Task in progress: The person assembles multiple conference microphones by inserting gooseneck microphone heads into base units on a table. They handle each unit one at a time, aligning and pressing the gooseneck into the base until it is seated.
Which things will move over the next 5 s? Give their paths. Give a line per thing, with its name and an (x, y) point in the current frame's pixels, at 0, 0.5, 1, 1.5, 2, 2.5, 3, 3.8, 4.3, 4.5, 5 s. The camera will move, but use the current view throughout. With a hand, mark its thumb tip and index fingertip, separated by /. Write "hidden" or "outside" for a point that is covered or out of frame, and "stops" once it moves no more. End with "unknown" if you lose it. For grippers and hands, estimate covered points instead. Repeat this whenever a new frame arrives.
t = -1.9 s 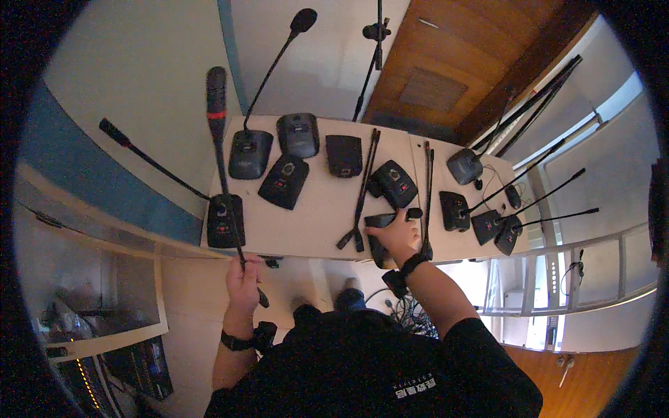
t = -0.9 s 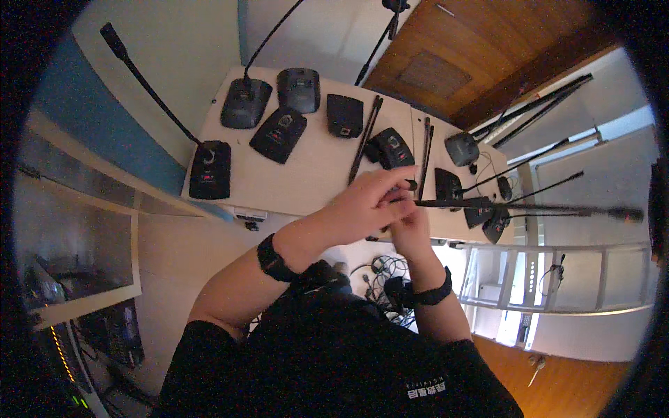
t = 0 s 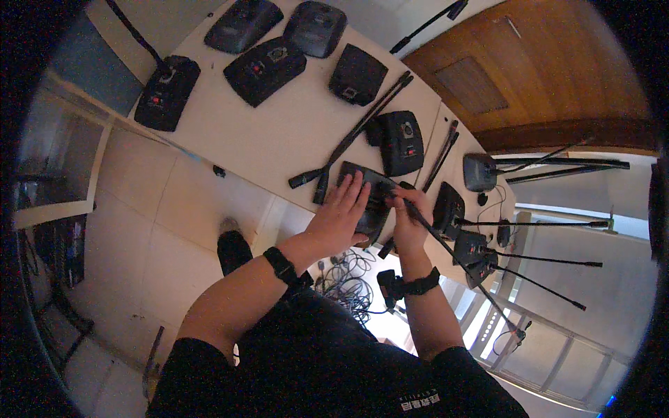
gooseneck microphone with red ring: (455, 257) (478, 243) (454, 270) (457, 273) (443, 212) (390, 87) (477, 126) (493, 172) (486, 148) (502, 199) (506, 192)
dark gray microphone base with display: (366, 201) (365, 202) (368, 200) (370, 201) (356, 183) (360, 204) (358, 201) (364, 207) (367, 208) stops
left hand: (364, 236)/(366, 185) (363, 238)/(366, 187) (366, 240)/(367, 187) (367, 241)/(370, 187) (413, 233)/(435, 195) (417, 149)/(417, 160) (457, 175)/(449, 174) (363, 203)/(365, 158) (369, 218)/(371, 165) (365, 214)/(373, 163) (368, 229)/(374, 171)
right hand: (398, 196)/(398, 193) (396, 190)/(394, 189) (408, 191)/(407, 188) (407, 192)/(407, 190) (395, 172)/(396, 172) (389, 185)/(397, 177) (385, 185)/(392, 179) (390, 184)/(397, 185) (402, 187)/(405, 184) (404, 193)/(410, 190) (403, 186)/(407, 190)

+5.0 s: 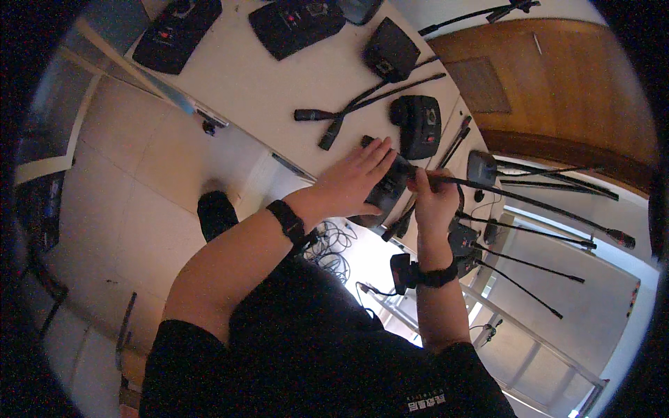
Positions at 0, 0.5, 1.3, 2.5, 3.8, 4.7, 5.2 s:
gooseneck microphone with red ring: (517, 198) (514, 211) (530, 205) (508, 203) (505, 224) (496, 240) (486, 240)
left hand: (375, 210)/(393, 152) (376, 214)/(393, 155) (377, 212)/(394, 154) (376, 209)/(394, 151) (397, 185)/(405, 153) (397, 178)/(399, 161) (398, 177)/(401, 162)
right hand: (419, 171)/(422, 177) (421, 176)/(424, 184) (418, 181)/(420, 175) (434, 172)/(435, 176) (413, 167)/(417, 182) (409, 178)/(418, 174) (403, 175)/(413, 171)

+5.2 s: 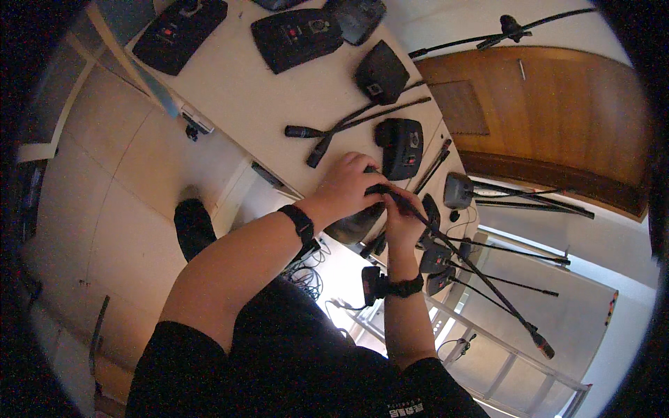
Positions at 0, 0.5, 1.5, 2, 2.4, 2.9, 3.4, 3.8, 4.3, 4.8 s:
gooseneck microphone with red ring: (462, 258) (467, 257) (471, 255) (471, 254) (463, 265) (461, 267) (456, 274) (468, 258) (464, 264) (473, 253)

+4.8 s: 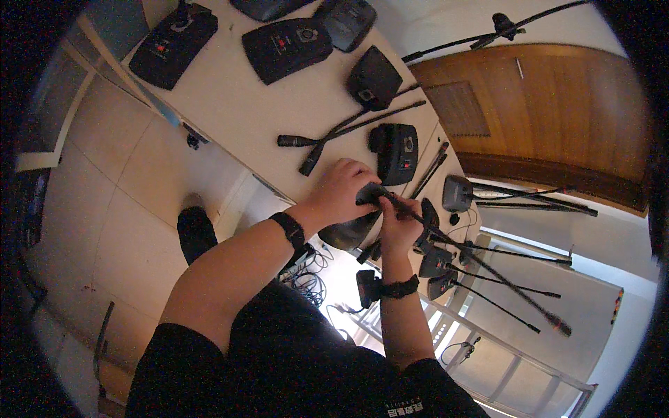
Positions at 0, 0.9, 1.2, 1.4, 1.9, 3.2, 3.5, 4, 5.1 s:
gooseneck microphone with red ring: (470, 256) (462, 268) (460, 271) (459, 270) (458, 272) (467, 251) (458, 264) (459, 268) (461, 261)

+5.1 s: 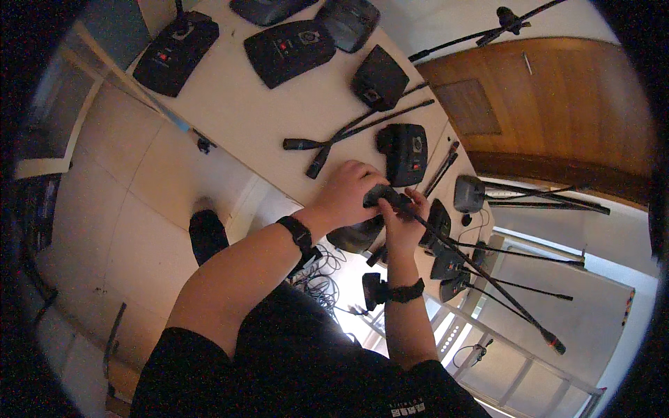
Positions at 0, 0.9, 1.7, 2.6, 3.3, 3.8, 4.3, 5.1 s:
gooseneck microphone with red ring: (473, 264) (478, 256) (476, 264) (474, 266) (473, 270) (474, 270) (473, 267) (553, 270)
dark gray microphone base with display: (360, 217) (359, 219) (358, 218) (358, 219) (359, 218) (359, 217) (364, 211) (443, 201)
left hand: (377, 208)/(384, 184) (378, 207)/(383, 184) (376, 206)/(382, 184) (378, 206)/(383, 184) (377, 207)/(383, 185) (377, 206)/(383, 184) (366, 219)/(364, 173) (432, 244)/(434, 170)
right hand: (382, 201)/(401, 194) (390, 204)/(400, 196) (381, 200)/(400, 191) (380, 202)/(396, 198) (380, 205)/(398, 199) (384, 203)/(398, 201) (386, 196)/(397, 195) (511, 213)/(505, 218)

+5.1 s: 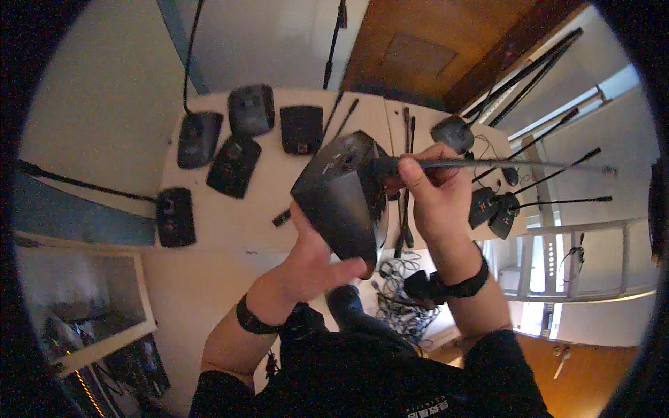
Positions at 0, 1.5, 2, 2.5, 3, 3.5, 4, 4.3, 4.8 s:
gooseneck microphone with red ring: (497, 163) hidden hidden hidden (487, 189) (448, 204) (447, 227) (442, 220) (442, 220)
dark gray microphone base with display: (343, 201) hidden hidden outside (344, 234) (344, 223) stops
thin black gooseneck microphone: (332, 115) (332, 115) (332, 115) (332, 115) (332, 115) (313, 141) (325, 139) (334, 128) (480, 172)
right hand: (398, 164)/(407, 166) outside unknown

